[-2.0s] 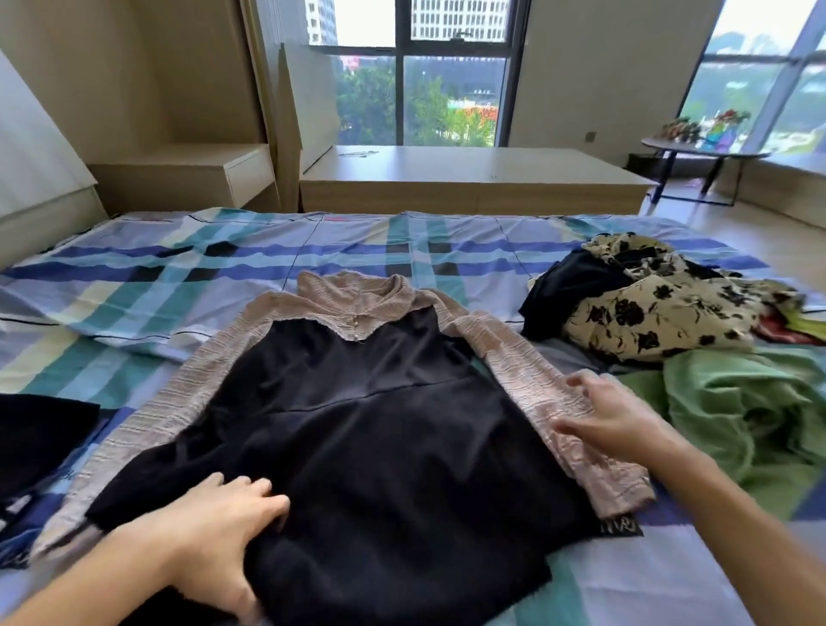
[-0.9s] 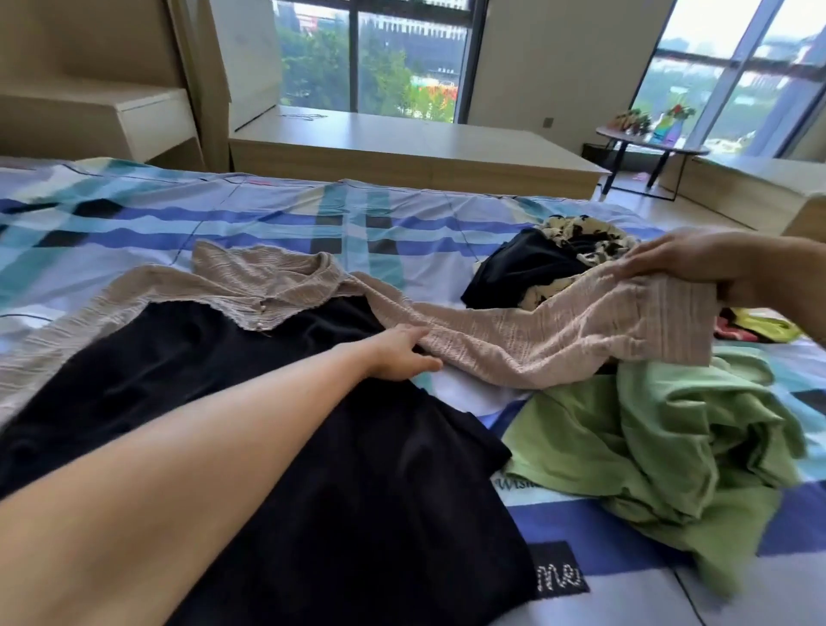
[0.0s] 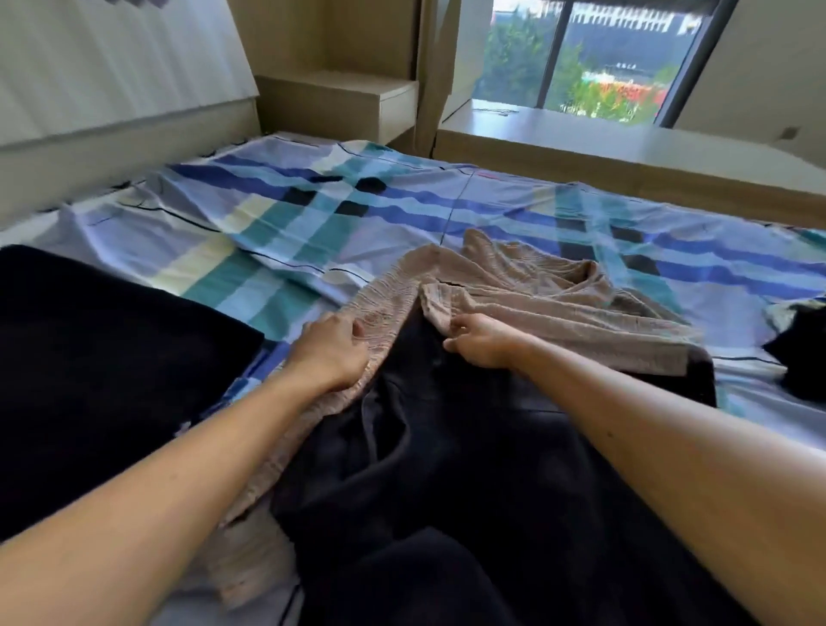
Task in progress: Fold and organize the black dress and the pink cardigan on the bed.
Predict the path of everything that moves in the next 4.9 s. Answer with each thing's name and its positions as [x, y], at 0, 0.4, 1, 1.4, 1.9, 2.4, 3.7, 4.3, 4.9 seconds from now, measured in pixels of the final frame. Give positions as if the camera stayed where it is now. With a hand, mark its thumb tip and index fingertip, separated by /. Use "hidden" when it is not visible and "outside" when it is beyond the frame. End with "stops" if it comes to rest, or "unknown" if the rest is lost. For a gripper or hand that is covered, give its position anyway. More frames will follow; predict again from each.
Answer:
black dress with pink knit collar and sleeves: [516, 432] [503, 452] [514, 455] [538, 457] [533, 437] [530, 429] [537, 354] [604, 445] [620, 449]
left hand: [361, 347]/[361, 337] [303, 410]/[274, 409] [323, 277]/[360, 245] [390, 343]/[388, 338] [395, 325]/[377, 328] [483, 266]/[468, 254] [490, 168]/[494, 149] [557, 543]/[487, 428] [377, 440]/[430, 393]
right hand: [446, 343]/[451, 332] [340, 375]/[339, 354] [394, 341]/[375, 305] [464, 398]/[460, 339] [563, 294]/[556, 281] [666, 337]/[677, 315] [688, 198]/[682, 193] [784, 531]/[814, 527] outside

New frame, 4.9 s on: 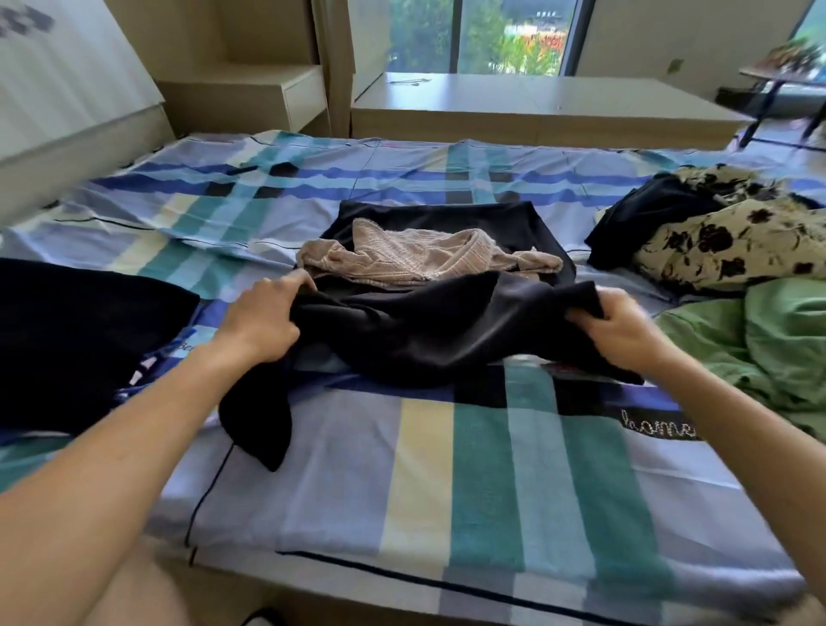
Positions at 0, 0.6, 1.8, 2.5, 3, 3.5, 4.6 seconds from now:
black dress with pink knit collar and sleeves: [432, 303] [442, 335] [436, 345] [451, 352] [442, 355] [431, 338] [424, 349]
left hand: [281, 328]/[314, 295] [310, 380]/[343, 354] [433, 474]/[449, 457] [475, 483]/[506, 481] [251, 426]/[261, 378] [191, 383]/[242, 368] [390, 448]/[399, 387]
right hand: [563, 320]/[557, 316] [563, 377]/[578, 345] [757, 409]/[723, 382] [580, 505]/[564, 458] [589, 526]/[554, 465] [422, 438]/[426, 441] [489, 428]/[494, 424]

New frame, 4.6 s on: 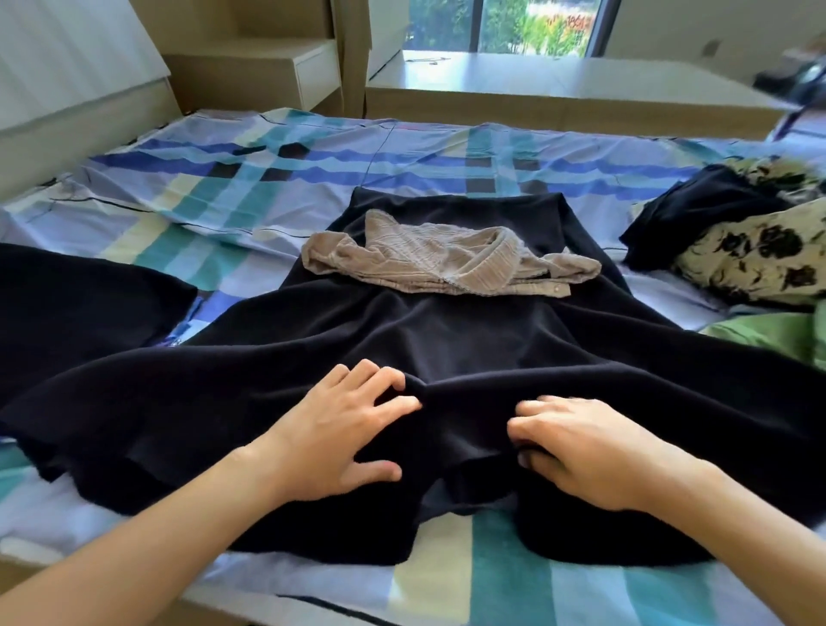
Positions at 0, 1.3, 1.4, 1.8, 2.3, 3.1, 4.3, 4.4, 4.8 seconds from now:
black dress with pink knit collar and sleeves: [445, 361] [444, 345] [445, 344] [446, 382] [453, 392] [452, 377] [447, 410] [448, 416] [464, 439]
left hand: [403, 473]/[414, 402] [387, 258]/[412, 233] [386, 241]/[407, 231] [373, 261]/[410, 259] [336, 494]/[374, 440] [341, 251]/[341, 229] [239, 330]/[276, 325] [205, 386]/[262, 385] [262, 464]/[276, 452]
right hand: [518, 457]/[523, 453] [507, 266]/[480, 242] [511, 255]/[480, 239] [539, 283]/[502, 269] [592, 528]/[512, 452] [556, 260]/[571, 239] [698, 391]/[655, 363] [722, 465]/[653, 420] [688, 553]/[673, 501]

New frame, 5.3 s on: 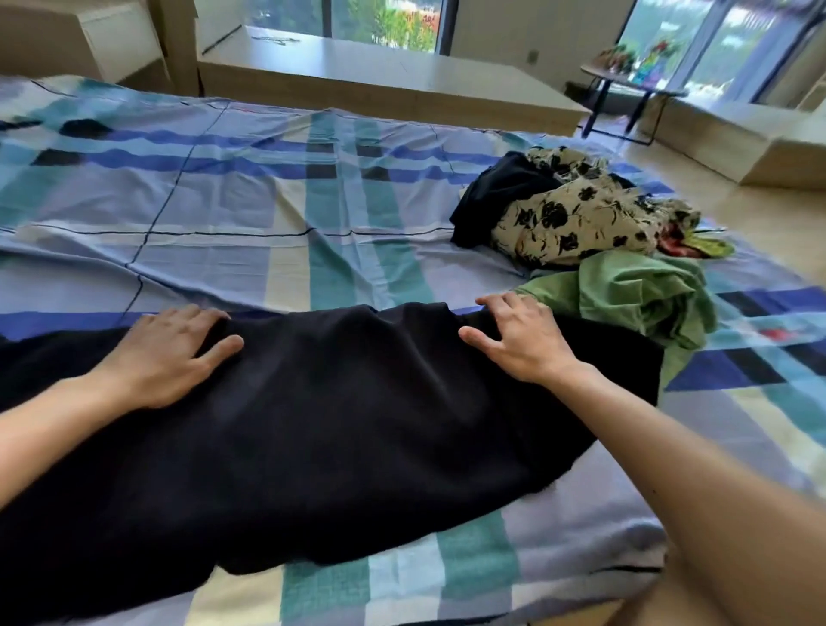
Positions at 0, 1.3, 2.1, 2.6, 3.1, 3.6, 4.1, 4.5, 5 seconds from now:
black dress with pink knit collar and sleeves: [323, 432] [316, 414] [285, 432] [220, 451] [238, 439] [218, 447] [234, 447] [310, 425] [315, 418]
left hand: [242, 336]/[223, 326] [444, 457]/[438, 381] [496, 440]/[470, 370] [187, 287]/[244, 342] [227, 345]/[245, 337] [170, 328]/[200, 310] [192, 315]/[189, 337] [312, 352]/[310, 312] [212, 340]/[163, 302]
right hand: [461, 327]/[484, 308] [565, 380]/[583, 351] [528, 362]/[522, 364] [326, 277]/[326, 295] [374, 338]/[406, 331] [384, 356]/[381, 357] [374, 334]/[370, 356] [462, 321]/[462, 333] [308, 375]/[319, 307]

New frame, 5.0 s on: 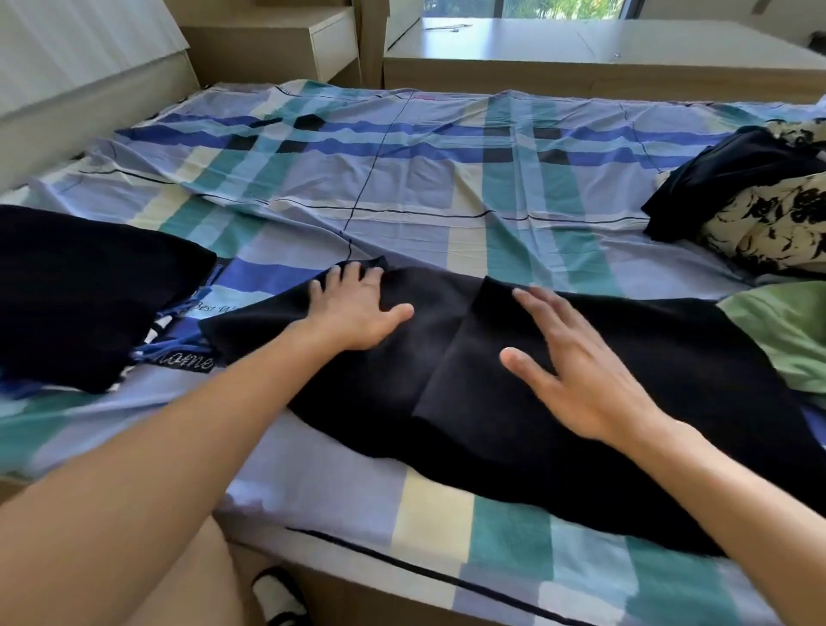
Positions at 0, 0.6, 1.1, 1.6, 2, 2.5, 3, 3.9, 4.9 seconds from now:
black dress with pink knit collar and sleeves: [503, 394] [531, 386] [560, 419] [575, 416] [596, 410] [588, 383] [472, 386] [461, 394] [548, 389]
left hand: [411, 306]/[373, 268] [369, 276]/[376, 265] [573, 364]/[582, 325] [561, 403]/[545, 332] [618, 405]/[598, 338] [626, 412]/[594, 343] [431, 506]/[485, 511] [486, 293]/[480, 271] [454, 345]/[427, 372]
right hand: [504, 351]/[517, 288] [444, 369]/[451, 318] [575, 274]/[540, 289] [592, 347]/[610, 309] [733, 408]/[741, 410] [675, 336]/[670, 299] [382, 316]/[407, 310] [457, 368]/[489, 312] [604, 326]/[641, 305]

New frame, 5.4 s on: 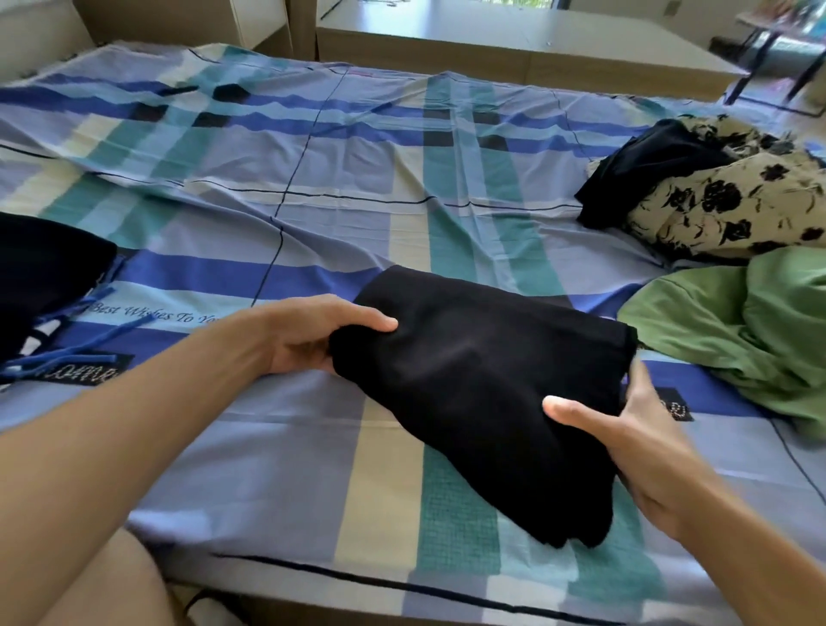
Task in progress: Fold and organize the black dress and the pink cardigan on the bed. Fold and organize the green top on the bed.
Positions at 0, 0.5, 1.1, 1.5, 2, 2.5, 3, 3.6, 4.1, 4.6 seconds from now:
black dress with pink knit collar and sleeves: [497, 381] [162, 266] outside outside outside [71, 183] stops
green top: [749, 323] [749, 323] [749, 323] [749, 323] [749, 323] [749, 323] [749, 323] [777, 317] [535, 272] [475, 214]
left hand: [396, 330]/[395, 337] [78, 189]/[80, 197] outside outside outside [273, 173]/[282, 151] [530, 273]/[525, 256] [533, 303]/[527, 285] [484, 251]/[475, 226] [368, 150]/[401, 176]
right hand: [544, 408]/[577, 344] [203, 229]/[247, 138] outside outside outside [309, 191]/[324, 123] [557, 275]/[577, 225] [750, 294]/[754, 276] [542, 217]/[538, 177] [589, 191]/[583, 228]

